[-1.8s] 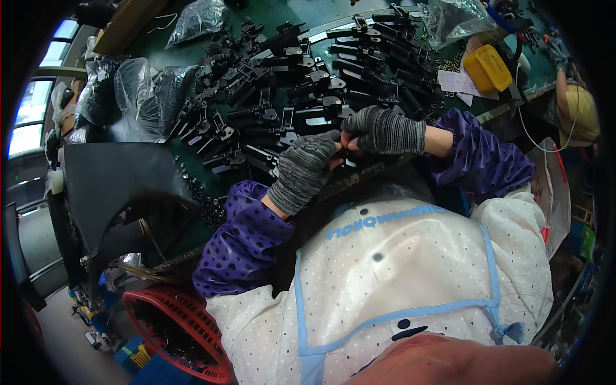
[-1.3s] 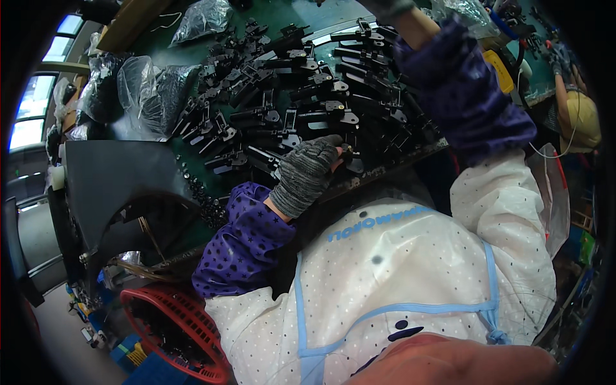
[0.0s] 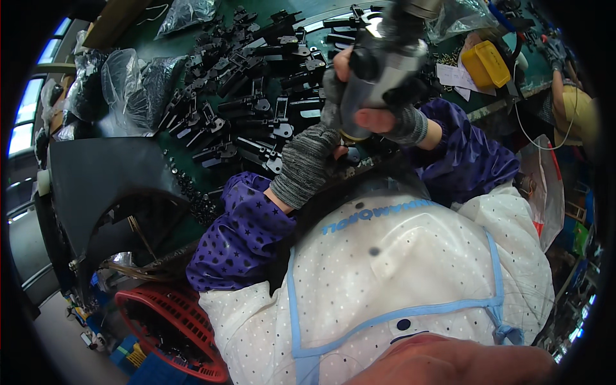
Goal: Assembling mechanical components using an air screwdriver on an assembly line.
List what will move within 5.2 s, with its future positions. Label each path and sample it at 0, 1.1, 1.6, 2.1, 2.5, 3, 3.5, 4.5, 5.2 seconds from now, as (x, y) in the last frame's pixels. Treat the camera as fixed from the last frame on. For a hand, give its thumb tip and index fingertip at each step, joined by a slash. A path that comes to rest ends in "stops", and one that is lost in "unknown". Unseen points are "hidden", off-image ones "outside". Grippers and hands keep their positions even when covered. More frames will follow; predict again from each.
silver air screwdriver: (377, 77) outside stops
bunch of black metal latch assemblies: (306, 94) (306, 82) (305, 72) (243, 38) (253, 8) outside hidden hidden hidden
black metal latch assembly: (274, 27) (277, 36) (288, 3) outside hidden hidden hidden hidden hidden
bunch of black metal latch assemblies: (368, 80) (368, 80) (368, 80) (368, 80) (368, 80) (368, 80) (368, 80) (381, 81) (337, 78)
left hand: (345, 150)/(338, 142) (337, 157)/(355, 116) (343, 159)/(346, 111) (224, 33)/(233, 26) outside outside outside (352, 117)/(360, 78) (354, 180)/(381, 137)
right hand: (346, 123)/(333, 73) (296, 57)/(273, 26) (296, 7)/outside (311, 32)/(290, 13) (287, 97)/(268, 79) outside outside (357, 46)/(342, 25) (310, 57)/(302, 30)

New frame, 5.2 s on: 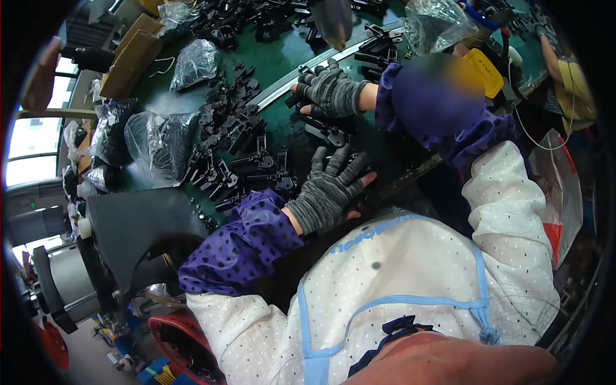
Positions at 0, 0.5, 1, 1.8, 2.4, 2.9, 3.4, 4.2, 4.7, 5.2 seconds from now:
silver air screwdriver: (332, 17) (332, 17) (332, 17) (332, 17) (332, 17) (332, 17) (332, 17) (332, 17) (290, 13) (290, 26)
bunch of black metal latch assemblies: (327, 130) (337, 138) (334, 130) stops
small black bracket: hidden hidden hidden (231, 91) (281, 87) (286, 87) (291, 87) (287, 87) (297, 83) (295, 86)
left hand: (356, 218)/(375, 177) (317, 143)/(319, 119) (255, 98)/(249, 97) (234, 97)/(232, 89) (281, 91)/(281, 82) (283, 97)/(276, 90) (297, 91)/(290, 84) (294, 95)/(286, 88) (305, 88)/(294, 87) (301, 91)/(290, 90)
right hand: (305, 108)/(294, 81) (339, 100)/(334, 76) (394, 72)/(387, 46) (424, 99)/(420, 89) (433, 100)/(428, 91) (422, 72)/(419, 68) (428, 66)/(427, 62) (290, 89)/(293, 81) (272, 42)/(270, 33) (261, 44)/(261, 36)

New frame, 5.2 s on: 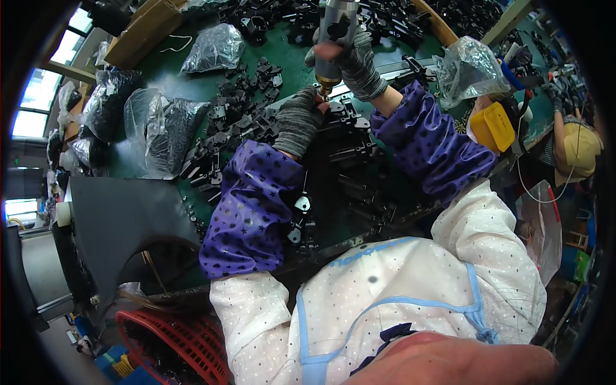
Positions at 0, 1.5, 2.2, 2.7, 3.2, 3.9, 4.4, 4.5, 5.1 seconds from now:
silver air screwdriver: (335, 37) (362, 47) (362, 47) (362, 47) (373, 46) (343, 61) (361, 40) (354, 26) (348, 34)
small black bracket: hidden (265, 72) (336, 117) (348, 119) (354, 117) (354, 121) hidden hidden hidden
left hand: (328, 106)/(316, 102) (265, 85)/(262, 72) (344, 123)/(335, 115) (347, 125)/(341, 117) (359, 124)/(349, 117) (357, 125)/(348, 118) (351, 119)/(345, 111) (285, 87)/(285, 79) (274, 95)/(273, 85)
right hand: (316, 48)/(314, 39) (447, 112)/(450, 109) (378, 110)/(374, 105) (358, 116)/(357, 104) (376, 53)/(364, 23) (353, 57)/(337, 39) (369, 39)/(358, 20) (384, 48)/(370, 20) (445, 120)/(444, 117)

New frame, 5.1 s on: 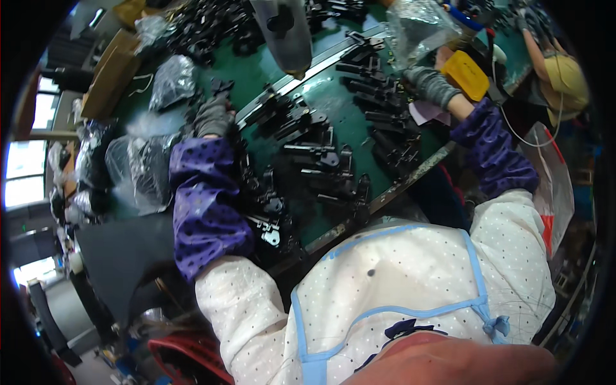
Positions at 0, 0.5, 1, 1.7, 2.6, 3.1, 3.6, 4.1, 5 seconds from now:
silver air screwdriver: (284, 31) (284, 31) (284, 31) (299, 39) (329, 78) (301, 70) (272, 37) stops
small black bracket: hidden (228, 120) (311, 145) (316, 147) (321, 145) (315, 140) hidden hidden hidden
small black bracket: hidden hidden hidden hidden hidden hidden hidden (248, 125) (334, 180)
left hand: (231, 111)/(228, 103) (234, 124)/(227, 119) (310, 155)/(309, 142) (316, 154)/(310, 143) (323, 151)/(315, 142) (320, 144)/(311, 134) (238, 128)/(233, 119) (259, 133)/(253, 119) (336, 186)/(332, 170)
right hand: (408, 85)/(407, 82) (347, 135)/(342, 132) (322, 139)/(317, 136) (252, 40)/(257, 0) (306, 101)/(293, 74) (297, 99)/(278, 72) (411, 71)/(407, 63) (409, 78)/(407, 72) (339, 159)/(339, 143)

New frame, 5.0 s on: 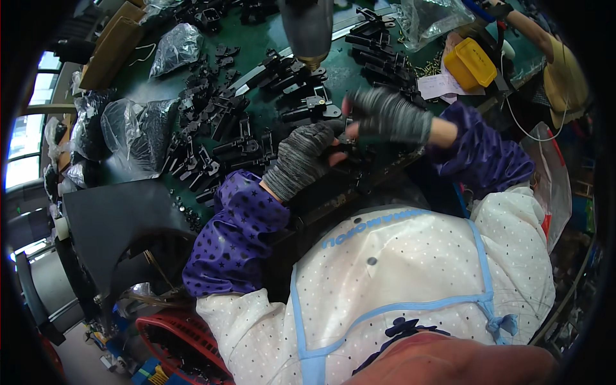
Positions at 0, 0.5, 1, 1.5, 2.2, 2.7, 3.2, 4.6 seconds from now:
silver air screwdriver: (308, 27) (359, 48) (368, 72) (349, 74) (325, 7) (325, 7) (325, 7) hidden
small black bracket: (340, 147) (345, 135) (347, 138) (346, 139) hidden hidden hidden hidden
small black bracket: hidden hidden hidden hidden hidden hidden (309, 109) (363, 172)
left hand: (342, 154)/(340, 136) (348, 139)/(343, 128) (346, 143)/(341, 130) (345, 144)/(340, 132) (345, 188)/(335, 159) (243, 68)/(244, 57) (308, 117)/(304, 102) (360, 173)/(361, 159)
right hand: (348, 124)/(348, 110) (344, 67)/(323, 37) (341, 96)/(342, 78) (328, 102)/(317, 70) (421, 71)/(421, 62) (427, 67)/(429, 60) (319, 114)/(311, 116) (293, 36)/outside

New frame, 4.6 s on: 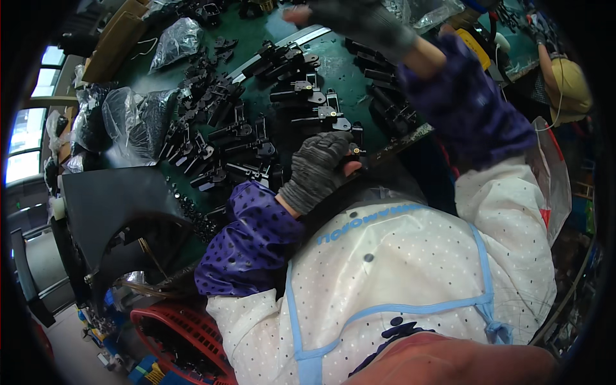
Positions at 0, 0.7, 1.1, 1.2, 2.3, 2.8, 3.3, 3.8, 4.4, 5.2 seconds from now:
silver air screwdriver: hidden (397, 88) (397, 93) (395, 91) outside stops
bunch of black metal latch assemblies: (300, 94) (300, 94) (300, 94) (300, 94) (307, 69) (271, 31) hidden hidden hidden hidden
bunch of black metal latch assemblies: (387, 87) (387, 87) (387, 87) (387, 87) (387, 87) (387, 87) (387, 87) (381, 62) (312, 91) (326, 104)
left hand: (352, 157)/(352, 142) (353, 159)/(353, 144) (354, 159)/(352, 150) (355, 159)/(352, 150) (296, 93)/(300, 45) (264, 35)/(247, 21) (268, 48)/(258, 31) (379, 144)/(404, 114) (318, 133)/(317, 109) (238, 34)/(231, 33)
right hand: (282, 20)/outside (378, 116)/(352, 72) (362, 127)/(357, 77) (358, 128)/(353, 81) (324, 125)/(312, 112) (296, 23)/(283, 14) outside (352, 24)/(359, 15) (306, 58)/(302, 36) (380, 80)/(384, 74)

